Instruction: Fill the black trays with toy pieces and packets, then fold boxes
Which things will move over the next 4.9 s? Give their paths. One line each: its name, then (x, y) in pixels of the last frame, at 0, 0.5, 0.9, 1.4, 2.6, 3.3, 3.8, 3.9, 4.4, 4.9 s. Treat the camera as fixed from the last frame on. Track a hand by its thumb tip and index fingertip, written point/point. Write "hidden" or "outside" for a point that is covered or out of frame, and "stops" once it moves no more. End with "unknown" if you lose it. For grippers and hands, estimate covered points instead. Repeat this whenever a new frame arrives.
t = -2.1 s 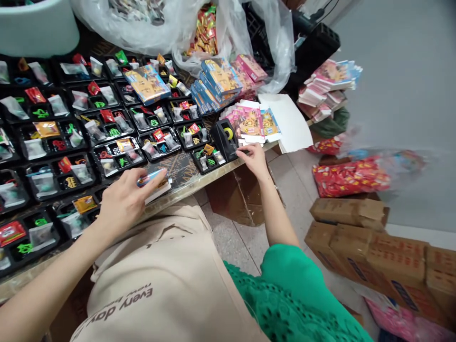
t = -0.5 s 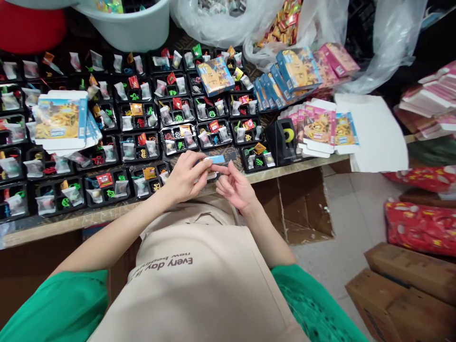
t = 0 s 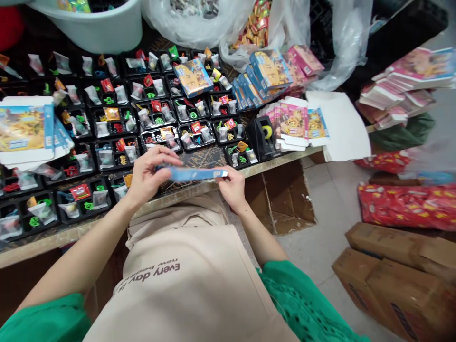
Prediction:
blue printed toy box: (195, 175) (200, 177) (196, 175) (192, 172) (184, 167) (183, 166) (185, 171) (185, 170) (184, 172) (187, 168)
black tray of toy pieces: (241, 155) (239, 156) (238, 156) (223, 158) (212, 155) hidden hidden hidden hidden hidden
left hand: (173, 161)/(180, 159) (213, 193)/(209, 153) (210, 188)/(206, 153) (209, 185)/(202, 146) (202, 177)/(192, 139) (168, 161)/(172, 160) (172, 166)/(172, 166) (174, 169)/(174, 170) (173, 167)/(172, 169) (192, 171)/(197, 156)
right hand: (216, 174)/(209, 170) (248, 161)/(233, 144) (249, 161)/(230, 143) (232, 168)/(212, 141) (217, 152)/(212, 140) (181, 148)/(185, 148) (197, 152)/(194, 154) (197, 150)/(194, 158) (188, 158)/(193, 157) (237, 158)/(239, 145)

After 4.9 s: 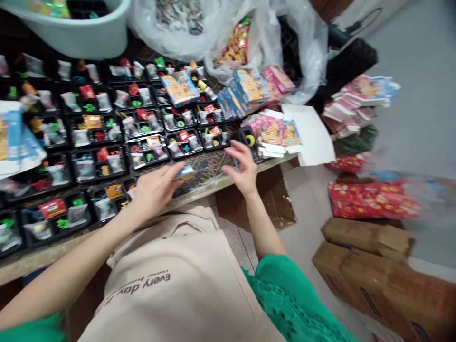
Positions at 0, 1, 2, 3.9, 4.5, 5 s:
blue printed toy box: (175, 177) (171, 179) (181, 181) (180, 80) stops
blue printed toy box: (7, 139) (7, 139) (7, 139) hidden outside (146, 178)
left hand: (181, 180)/(186, 165) (174, 183)/(186, 169) (180, 184)/(185, 182) unknown
right hand: (224, 167)/(225, 154) (260, 167)/(259, 171) (194, 179)/(184, 196) (164, 157)/(160, 143) (156, 158)/(151, 143) (147, 161)/(166, 158)

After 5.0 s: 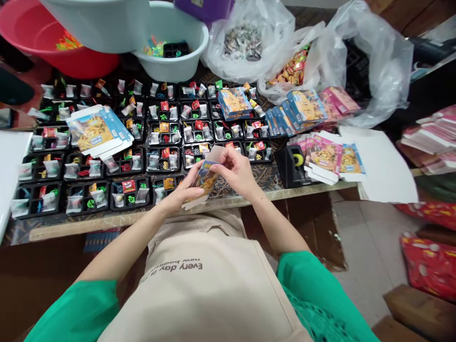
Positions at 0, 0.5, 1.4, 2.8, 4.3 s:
blue printed toy box: (204, 178) (214, 175) (226, 182) (240, 188) (241, 186)
left hand: (206, 191)/(211, 174) (214, 186)/(216, 178) (217, 179)/(215, 176) (214, 185)/(234, 178) (223, 190)/(234, 186)
right hand: (207, 164)/(220, 165) (222, 178)/(218, 167) (240, 172)/(232, 173) (304, 181)/(303, 180) (240, 193)/(229, 188)

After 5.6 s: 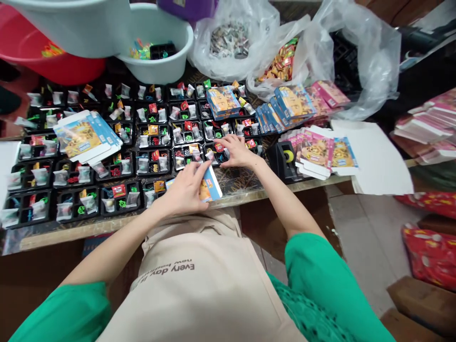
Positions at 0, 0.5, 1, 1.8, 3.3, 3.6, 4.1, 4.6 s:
blue printed toy box: (196, 185) (185, 176) (186, 176) (193, 179) (206, 181) (206, 180) (208, 181) (207, 185)
black tray of toy pieces: (219, 152) (219, 158) (215, 169) hidden hidden hidden hidden hidden
left hand: (208, 203)/(216, 163) (191, 189)/(193, 153) (196, 190)/(197, 149) (208, 193)/(207, 158) (200, 172)/(197, 167) (203, 171)/(201, 167) (204, 172)/(204, 167) (197, 182)/(200, 182)
right hand: (220, 165)/(213, 141) (224, 170)/(214, 146) (217, 185)/(205, 153) (216, 169)/(210, 165) (218, 172)/(220, 167) (218, 173)/(218, 163) (221, 175)/(217, 165) (227, 169)/(218, 176)

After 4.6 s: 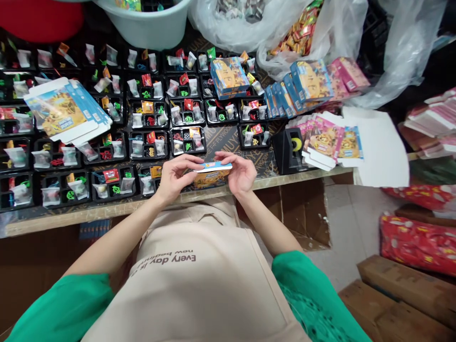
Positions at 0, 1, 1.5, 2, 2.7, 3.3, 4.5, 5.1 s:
blue printed toy box: (212, 173) (207, 177) (214, 171) (213, 171) (214, 176) (229, 174) (231, 170) (227, 165)
left hand: (200, 170)/(204, 169) (220, 186)/(219, 170) (221, 181)/(218, 166) (204, 166)/(209, 167) (207, 172)/(205, 170) (215, 179)/(227, 169) (219, 171)/(227, 162) (220, 167)/(226, 166)
right hand: (234, 157)/(224, 164) (197, 188)/(206, 179) (216, 176)/(223, 159) (229, 162)/(227, 156) (224, 167)/(222, 167) (234, 181)/(234, 175) (305, 175)/(303, 178) (234, 168)/(220, 169)

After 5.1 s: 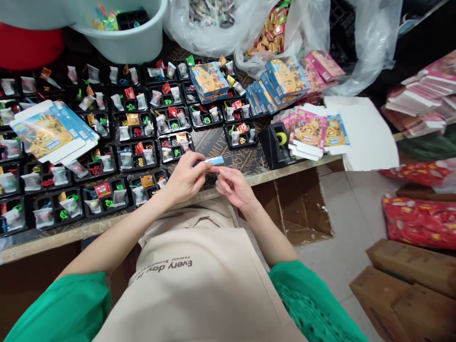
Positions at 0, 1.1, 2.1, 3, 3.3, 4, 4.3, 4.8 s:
blue printed toy box: (209, 166) (199, 82) (209, 72) stops
blue printed toy box: (44, 132) (44, 132) (35, 128) (183, 157) (196, 163) (198, 165) (197, 166) (193, 167)
left hand: (206, 169)/(212, 168) (135, 136)/(113, 121) (57, 118)/(15, 123) (180, 172)/(173, 166) (191, 196)/(198, 157) (189, 161)/(193, 157) (185, 162)/(191, 160) (189, 159)/(187, 157)
right hand: (218, 168)/(207, 171) (194, 114)/(206, 74) (191, 137)/(195, 116) (181, 153)/(196, 144) (197, 164)/(205, 148) (203, 168)/(207, 161) (214, 154)/(204, 153) (208, 156)/(207, 155)

